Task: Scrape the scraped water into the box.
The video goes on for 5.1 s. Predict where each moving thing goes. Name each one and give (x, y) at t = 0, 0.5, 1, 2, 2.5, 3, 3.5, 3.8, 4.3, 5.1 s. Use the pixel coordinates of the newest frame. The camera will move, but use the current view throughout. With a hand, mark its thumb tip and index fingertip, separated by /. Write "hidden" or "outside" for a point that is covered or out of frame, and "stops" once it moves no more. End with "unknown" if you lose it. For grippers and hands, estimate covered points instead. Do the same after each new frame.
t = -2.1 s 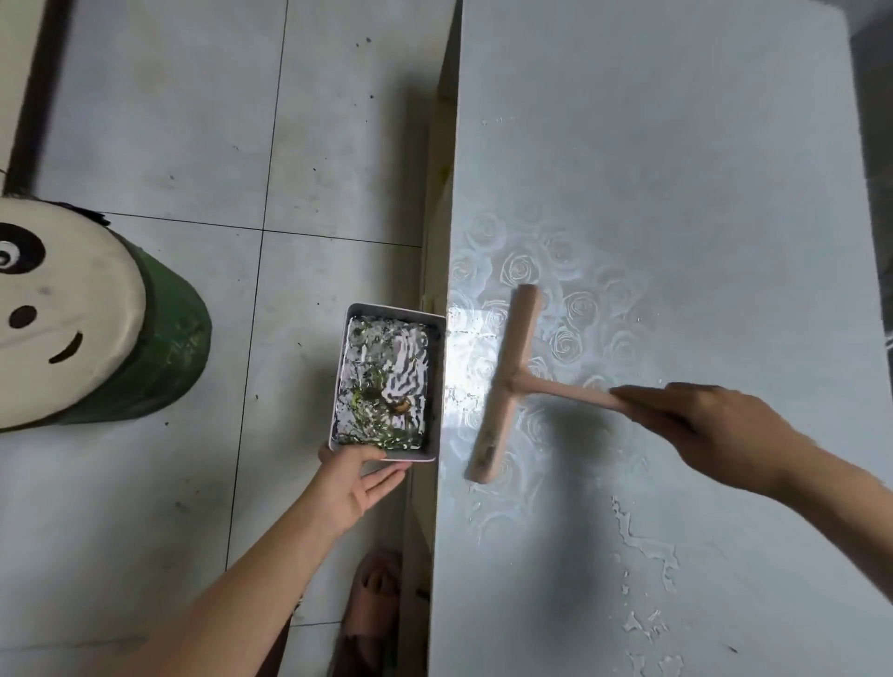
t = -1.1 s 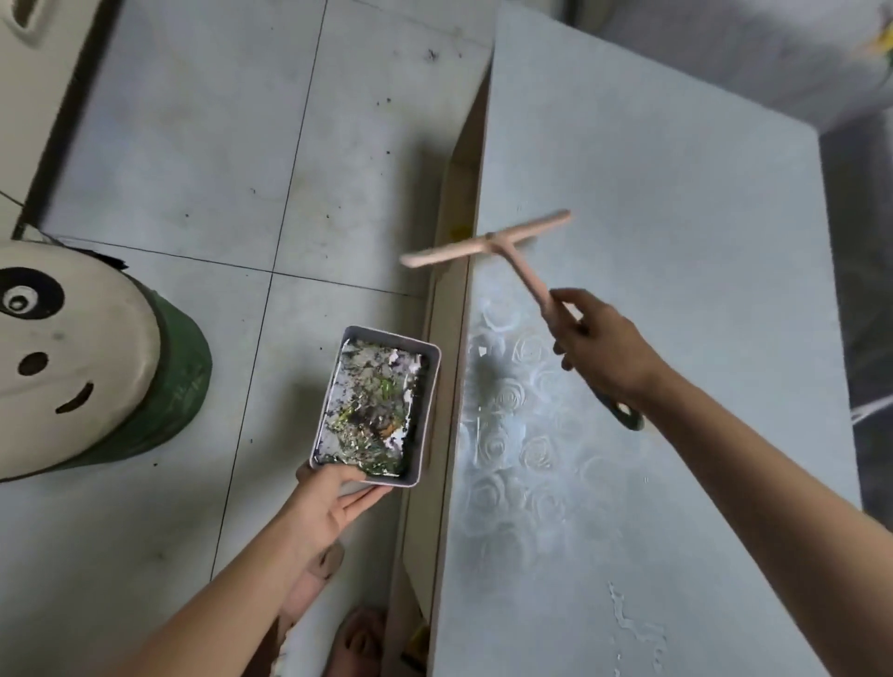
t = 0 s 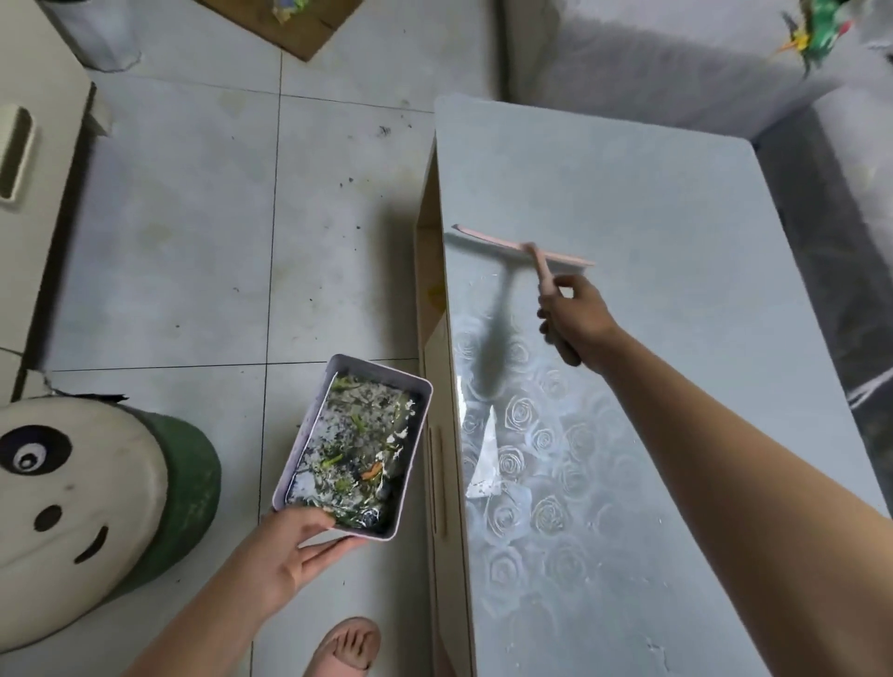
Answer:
lavender rectangular box: (354, 447) (363, 394) (382, 373) (406, 157) (436, 96) (453, 71) (472, 78) (485, 120) (513, 243) (575, 299)
pink squeegee: (536, 254) (554, 389) (555, 252) (517, 100) (561, 284) (542, 110) (596, 273) (552, 244) (614, 406) (695, 332)
left hand: (337, 533)/(335, 503) (344, 482)/(342, 459) (360, 453)/(359, 429) (366, 206)/(374, 207) (394, 126)/(401, 143) (414, 99)/(421, 116) (421, 111)/(430, 120) (427, 160)/(436, 160) (453, 291)/(465, 298) (514, 341)/(528, 345)
right hand: (545, 288)/(544, 287) (594, 439)/(581, 426) (575, 292)/(571, 292) (546, 137)/(537, 144) (599, 339)/(589, 337) (561, 140)/(554, 149) (629, 312)/(616, 313) (573, 286)/(560, 289) (651, 471)/(630, 451) (727, 379)/(706, 388)

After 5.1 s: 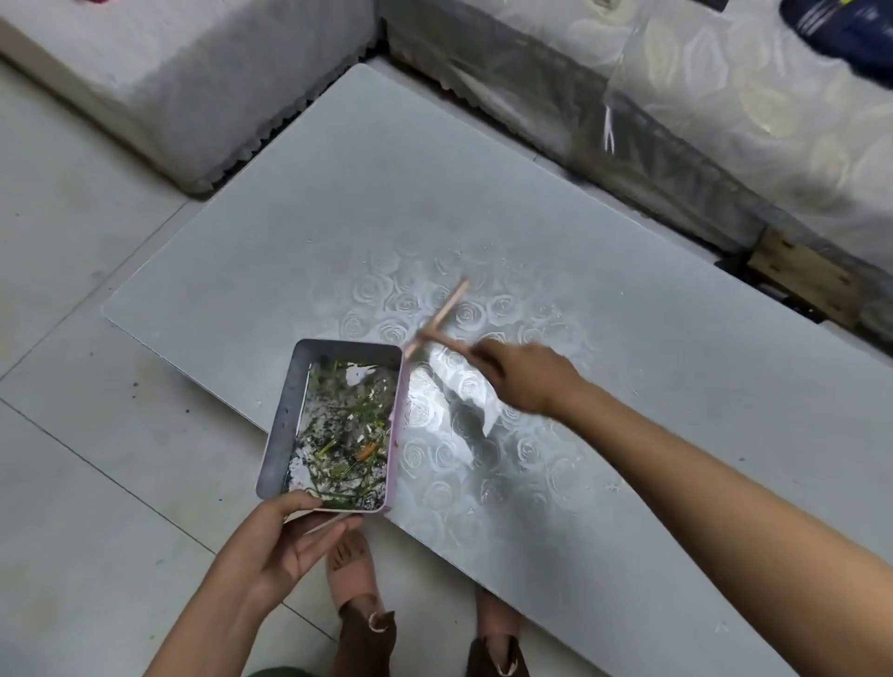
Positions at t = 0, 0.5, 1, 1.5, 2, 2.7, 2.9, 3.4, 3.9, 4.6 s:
lavender rectangular box: (336, 426) (352, 377) (360, 339) (352, 336) (381, 379) (463, 503) (453, 532) (384, 617) (398, 592) (404, 578)
pink squeegee: (434, 336) (515, 359) (440, 226) (488, 300) (564, 368) (621, 433) (623, 485) (635, 480) (570, 482) (505, 472)
left hand: (327, 510)/(338, 499) (342, 446)/(358, 439) (343, 400)/(354, 389) (332, 400)/(343, 387) (369, 453)/(384, 444) (489, 586)/(494, 574) (489, 613)/(490, 590) outside/(430, 653) (445, 636)/(438, 617) (461, 614)/(446, 598)
right hand: (476, 355)/(478, 356) (561, 392)/(557, 392) (472, 244)/(473, 245) (532, 318)/(528, 319) (611, 410)/(603, 401) (667, 491)/(647, 470) (686, 544)/(659, 509) (736, 456)/(729, 452) (659, 458)/(654, 458) (573, 440)/(571, 431)

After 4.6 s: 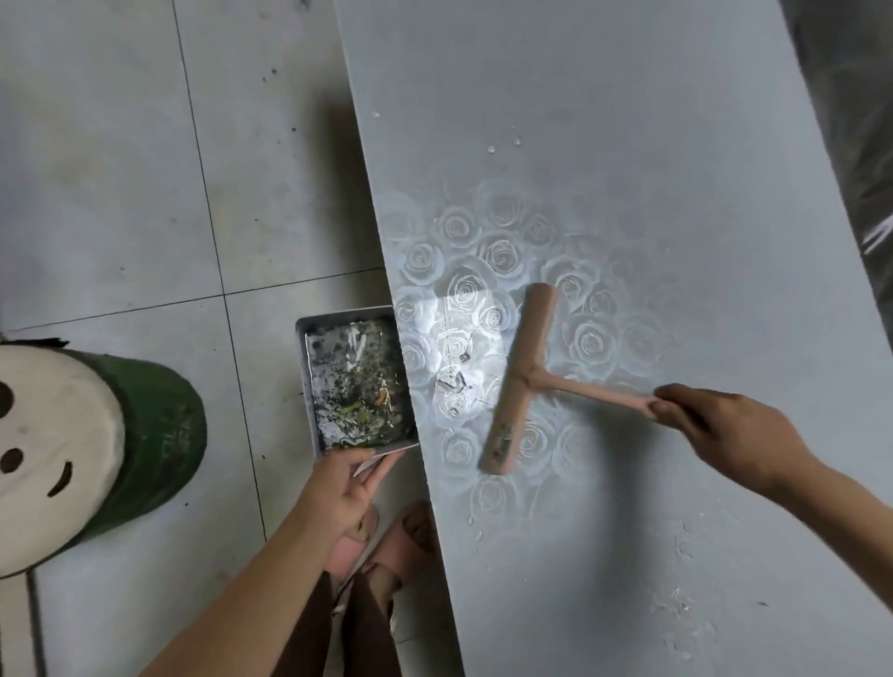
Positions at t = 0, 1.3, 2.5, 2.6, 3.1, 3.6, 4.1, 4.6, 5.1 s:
lavender rectangular box: (357, 384) (360, 382) (364, 440) (364, 442) (367, 466) (373, 483) (376, 482) (376, 478) (368, 480)
pink squeegee: (539, 380) (425, 311) (580, 500) (605, 521) (645, 549) (631, 499) (594, 453) (545, 464) (442, 393)
left hand: (377, 460)/(376, 437) (379, 455)/(367, 433) (378, 517)/(382, 507) (377, 521)/(384, 511) (385, 545)/(392, 537) (395, 561)/(402, 541) (399, 559)/(404, 543) (394, 560)/(391, 549) (385, 562)/(379, 538)
right hand: (652, 403)/(644, 402) (524, 302)/(535, 301) (637, 633)/(637, 636) outside/(681, 675) (780, 631)/(766, 610) (767, 527)/(754, 517) (717, 463)/(706, 453) (683, 483)/(666, 459) (546, 427)/(547, 410)

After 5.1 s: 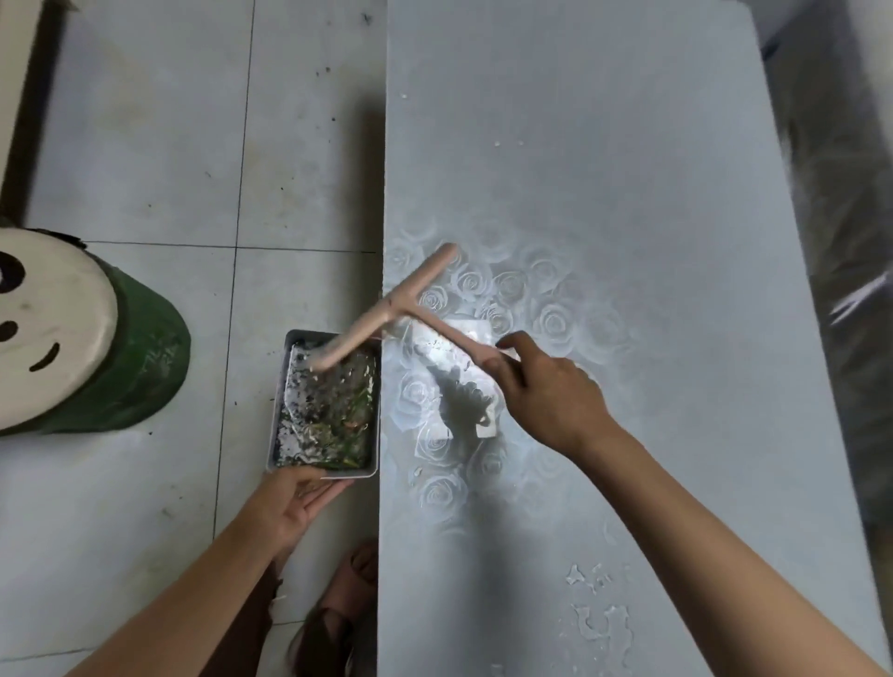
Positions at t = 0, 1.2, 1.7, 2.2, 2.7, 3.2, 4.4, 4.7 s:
lavender rectangular box: (328, 405) (324, 298) (469, 245) (632, 264) (719, 265) (736, 260) (593, 208) (534, 200)
pink squeegee: (406, 306) (514, 295) (661, 355) (700, 442) (800, 309) (837, 316) (710, 172) (719, 301)
left hand: (326, 481)/(326, 462) (251, 389)/(272, 367) (383, 301)/(404, 297) (561, 305)/(566, 314) (646, 297)/(662, 300) (674, 283)/(679, 291) (532, 232)/(540, 237) (476, 227)/(486, 226)
right hand: (489, 348)/(496, 345) (532, 381)/(534, 359) (682, 436)/(668, 424) (714, 524)/(700, 507) (809, 360)/(794, 360) (868, 372)/(841, 369) (727, 216)/(712, 208) (733, 365)/(724, 356)

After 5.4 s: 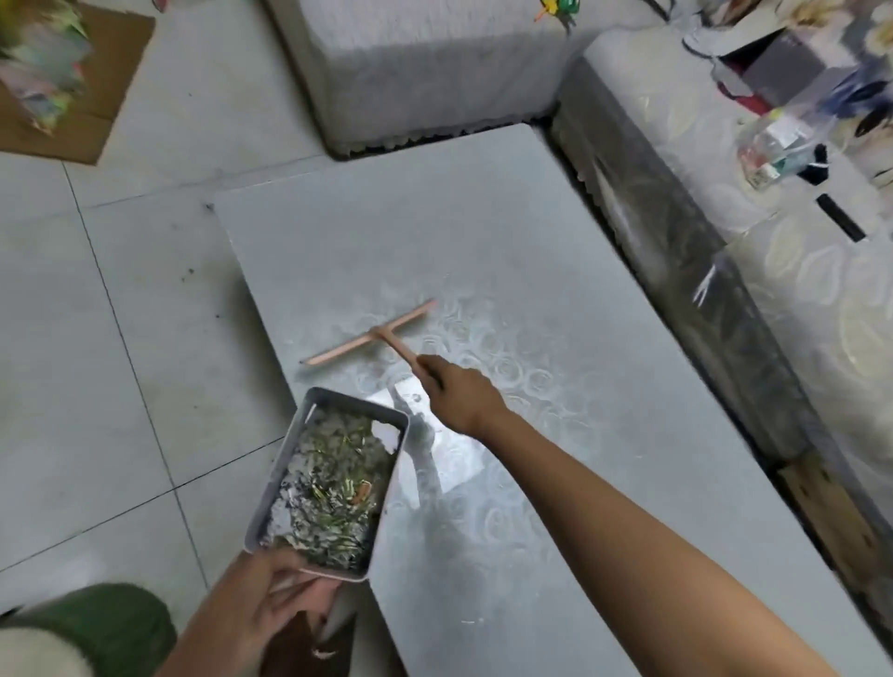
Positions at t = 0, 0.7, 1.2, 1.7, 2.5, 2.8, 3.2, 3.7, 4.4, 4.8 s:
lavender rectangular box: (331, 483) (292, 476) (278, 454) (330, 454) (456, 488) (530, 513) (593, 514) (601, 509) (531, 536) (453, 590)
pink squeegee: (385, 335) (446, 404) (414, 375) (509, 403) (655, 518) (753, 556) (781, 573) (763, 516) (690, 498) (584, 540)
left hand: (306, 569)/(303, 538) (268, 566)/(268, 525) (259, 539)/(261, 512) (304, 542)/(305, 516) (431, 575)/(436, 558) (525, 602)/(514, 576) (601, 597)/(582, 571) (611, 591)/(596, 570) (547, 625)/(536, 595) outside/(467, 651)
right hand: (421, 364)/(418, 360) (488, 429)/(484, 425) (459, 422)/(454, 408) (562, 447)/(556, 430) (710, 598)/(710, 594) (829, 643)/(838, 664) (889, 651)/(887, 653) (864, 541)/(867, 561) (774, 488)/(780, 499) (660, 516)/(667, 526)

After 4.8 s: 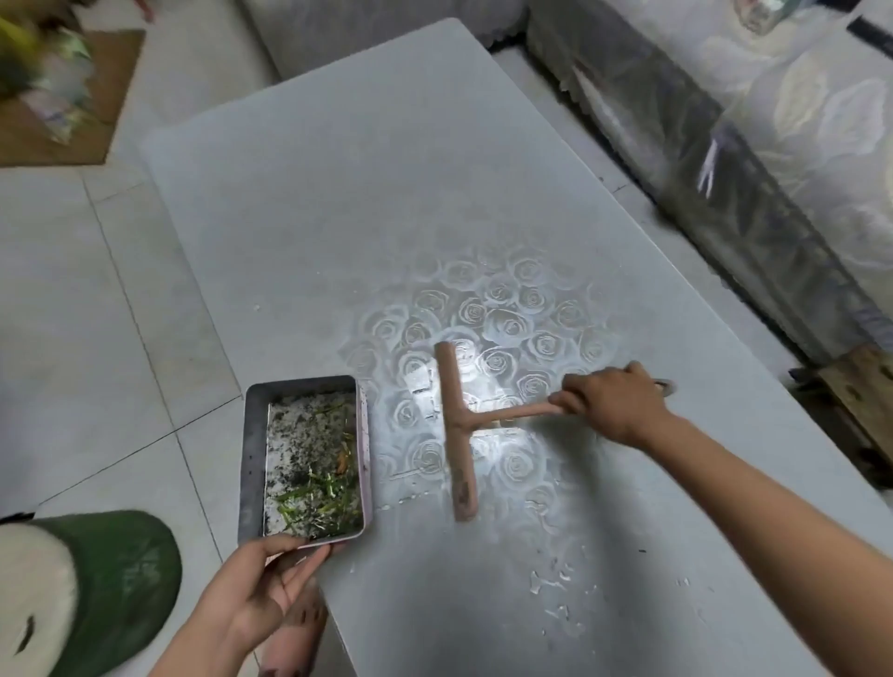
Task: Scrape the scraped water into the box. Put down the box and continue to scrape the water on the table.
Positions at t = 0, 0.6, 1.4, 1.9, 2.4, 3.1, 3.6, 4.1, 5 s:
lavender rectangular box: (306, 462) (196, 524) (245, 506) (248, 512) (247, 518) (249, 517) (259, 532) (244, 541) outside
pink squeegee: (472, 420) (405, 434) (394, 437) (332, 453) (301, 450) (364, 484) (319, 478) (177, 493) outside
left hand: (311, 551)/(325, 524) (214, 597)/(227, 576) (270, 563)/(268, 544) (277, 574)/(273, 557) (275, 578)/(269, 567) (275, 582)/(265, 568) (282, 598)/(277, 581) (258, 616)/(255, 595) outside
right hand: (555, 387)/(570, 400) (477, 396)/(501, 399) (445, 394)/(481, 401) (393, 420)/(427, 415) (366, 419)/(401, 414) (422, 452)/(462, 443) (396, 471)/(425, 469) (260, 471)/(298, 471) outside

